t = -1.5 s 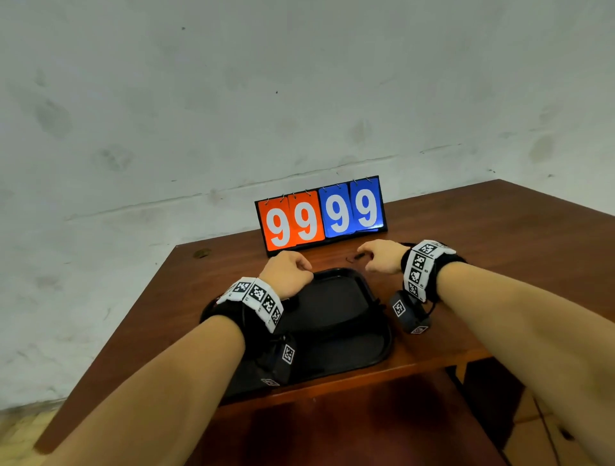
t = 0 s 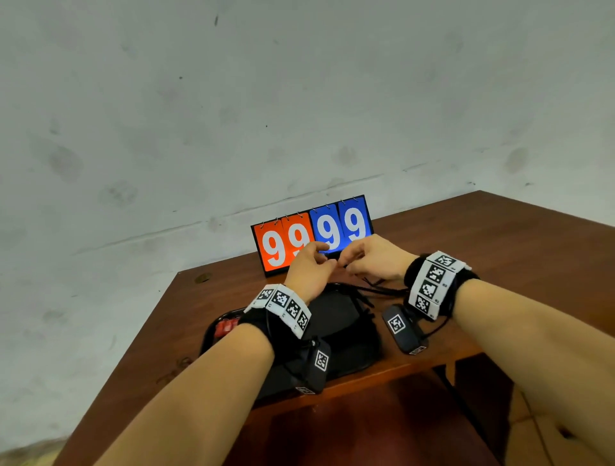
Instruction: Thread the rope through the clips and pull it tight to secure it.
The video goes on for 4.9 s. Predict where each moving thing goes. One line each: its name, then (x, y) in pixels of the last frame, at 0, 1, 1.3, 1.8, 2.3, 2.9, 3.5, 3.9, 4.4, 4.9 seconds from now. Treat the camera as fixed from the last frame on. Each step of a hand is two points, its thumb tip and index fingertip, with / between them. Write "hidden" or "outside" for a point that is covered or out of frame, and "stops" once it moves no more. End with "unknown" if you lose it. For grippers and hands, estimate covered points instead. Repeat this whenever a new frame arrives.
black cord: (356, 274) (343, 276) (323, 261) (329, 255) (336, 260) (296, 278) (279, 340) (281, 352) (282, 354) (287, 352)
left hand: (337, 259)/(331, 244) (307, 261)/(306, 260) (280, 259)/(279, 259) (258, 261)/(259, 261) (251, 263)/(252, 263) (204, 293)/(204, 293) (184, 354)/(183, 356) (186, 367)/(187, 367) (187, 378)/(189, 378) (212, 349)/(215, 344)
right hand: (348, 269)/(339, 266) (334, 270)/(330, 273) (354, 254)/(354, 260) (397, 244)/(393, 248) (422, 248)/(416, 255) (392, 258)/(381, 259) (366, 307)/(364, 310) (372, 322)/(367, 323) (373, 328)/(368, 327) (378, 300)/(371, 306)

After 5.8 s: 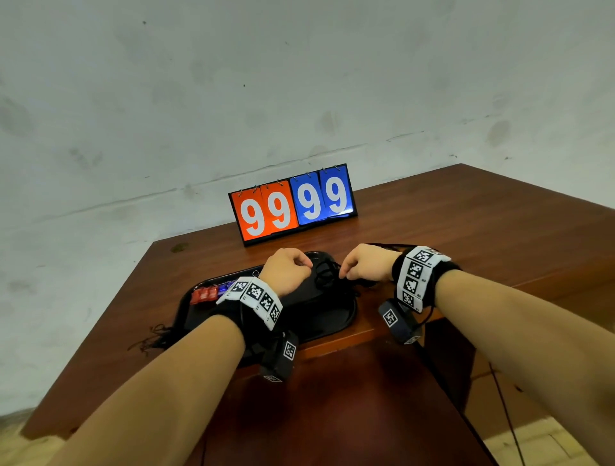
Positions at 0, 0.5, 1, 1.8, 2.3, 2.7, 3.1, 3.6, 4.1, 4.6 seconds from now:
black cord: (330, 274) (368, 249) (380, 252) (383, 236) (376, 223) (322, 196) (283, 217) (260, 256) (253, 296) (257, 312)
left hand: (308, 269)/(313, 266) (320, 259)/(327, 258) (370, 244)/(364, 237) (357, 206)/(364, 204) (330, 189)/(338, 187) (250, 193)/(253, 184) (193, 230)/(195, 219) (161, 275)/(164, 269) (150, 320)/(157, 317) (151, 334)/(158, 334)
right hand: (349, 274)/(342, 278) (369, 238)/(363, 236) (374, 242)/(371, 233) (391, 227)/(385, 199) (363, 202)/(352, 204) (372, 201)/(370, 202) (369, 204)/(366, 205) (350, 238)/(342, 239) (347, 271)/(331, 276) (346, 287)/(333, 287)

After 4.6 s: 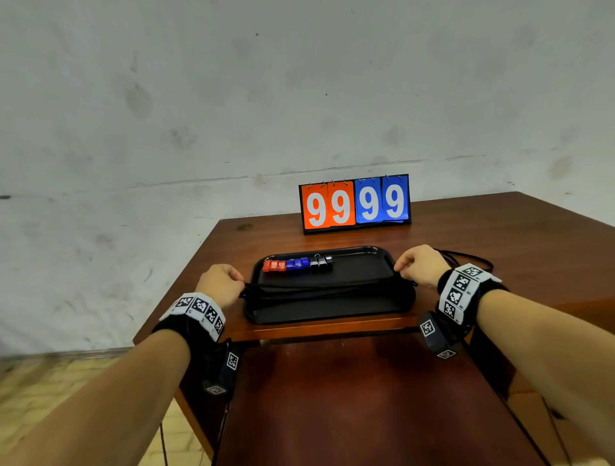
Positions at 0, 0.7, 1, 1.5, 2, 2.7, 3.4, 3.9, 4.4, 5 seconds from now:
black cord: hidden hidden hidden (440, 258) (440, 258) (440, 258) (458, 267) (458, 267) (460, 259) (438, 249)
left hand: (239, 284)/(244, 285) (244, 290)/(246, 285) (262, 287)/(268, 280) (276, 299)/(282, 287) (278, 304)/(280, 293) (391, 272)/(395, 271) (434, 271)/(444, 267) (438, 278)/(445, 277) (443, 239)/(452, 239) (415, 218)/(421, 215)
right hand: (406, 276)/(396, 273) (400, 275)/(393, 272) (375, 280)/(371, 266) (365, 302)/(357, 284) (365, 303)/(358, 285) (447, 267)/(445, 239) (475, 282)/(478, 278) (479, 279)/(480, 280) (475, 260)/(468, 251) (443, 234)/(434, 233)

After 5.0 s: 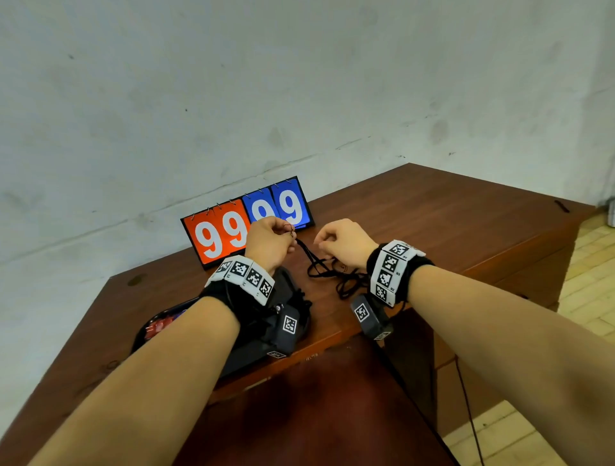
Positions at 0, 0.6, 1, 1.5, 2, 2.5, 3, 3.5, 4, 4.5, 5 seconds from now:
black cord: (319, 262) (311, 208) (285, 214) (228, 248) (193, 293) (196, 335) (203, 344) (208, 345) (222, 337) hidden hidden
black cord: (345, 282) (345, 282) (345, 282) (345, 282) (345, 282) (345, 282) (345, 282) (345, 282) (345, 282) (345, 282) (331, 265)
left hand: (290, 235)/(293, 231) (246, 210)/(248, 201) (207, 230)/(207, 220) (143, 267)/(139, 261) (92, 323)/(86, 321) (91, 371)/(90, 366) (99, 377)/(106, 374) (113, 383)/(115, 376) (185, 315)/(190, 310) (295, 269)/(300, 266) (321, 273)/(326, 272)
right hand: (323, 243)/(315, 245) (326, 210)/(320, 219) (337, 208)/(329, 216) (307, 231)/(307, 235) (284, 255)/(283, 257) (290, 284)/(286, 289) (293, 298)/(292, 301) (293, 300)/(296, 300) (324, 265)/(320, 265) (351, 268)/(339, 262) (338, 280)/(338, 281)

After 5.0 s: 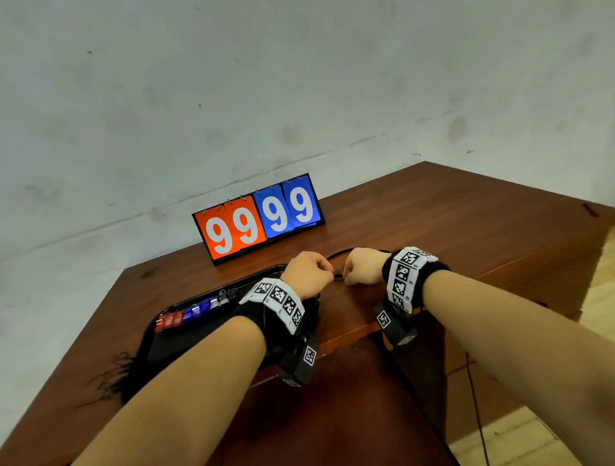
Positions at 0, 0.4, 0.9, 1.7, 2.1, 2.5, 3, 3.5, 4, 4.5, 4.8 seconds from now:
black cord: (340, 265) (361, 264) (369, 264) (350, 250) (333, 265) (265, 235) (187, 279) (194, 311) (217, 337) (221, 335) (225, 334)
left hand: (330, 273)/(335, 272) (358, 265)/(341, 251) (340, 245)/(340, 242) (312, 218)/(319, 215) (303, 221)/(298, 230) (219, 231)/(220, 234) (104, 296)/(102, 300) (94, 350)/(99, 350) (118, 367)/(123, 368) (128, 359)/(127, 358) (145, 358)/(149, 357)
right hand: (347, 281)/(347, 282) (347, 258)/(338, 258) (352, 248)/(342, 244) (322, 224)/(311, 219) (303, 225)/(303, 229) (292, 229)/(291, 232) (276, 249)/(278, 255) (290, 268)/(285, 272) (303, 293)/(301, 299) (298, 291)/(294, 293) (280, 304)/(273, 298)

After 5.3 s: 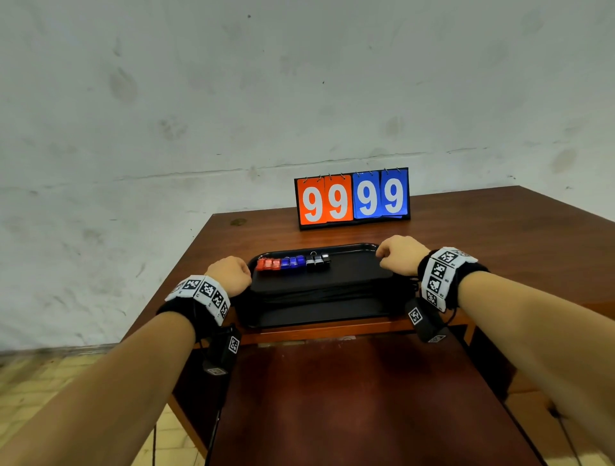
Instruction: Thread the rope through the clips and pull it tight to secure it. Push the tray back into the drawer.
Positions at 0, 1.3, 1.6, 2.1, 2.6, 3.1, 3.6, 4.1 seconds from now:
black tray: (322, 285) (320, 292) (324, 303) (326, 341) (341, 391) (341, 428) (352, 432) (353, 434)
left hand: (246, 279)/(250, 281) (232, 294)/(234, 297) (220, 306)/(222, 310) (201, 358)/(201, 356) (203, 422)/(204, 413) (218, 445)/(212, 440) (239, 448)/(231, 435) (242, 449)/(235, 448)
right hand: (382, 262)/(377, 257) (408, 279)/(405, 281) (417, 294)/(415, 293) (447, 333)/(435, 333) (471, 388)/(455, 382) (477, 431)/(468, 426) (478, 435)/(469, 424) (471, 428)/(461, 428)

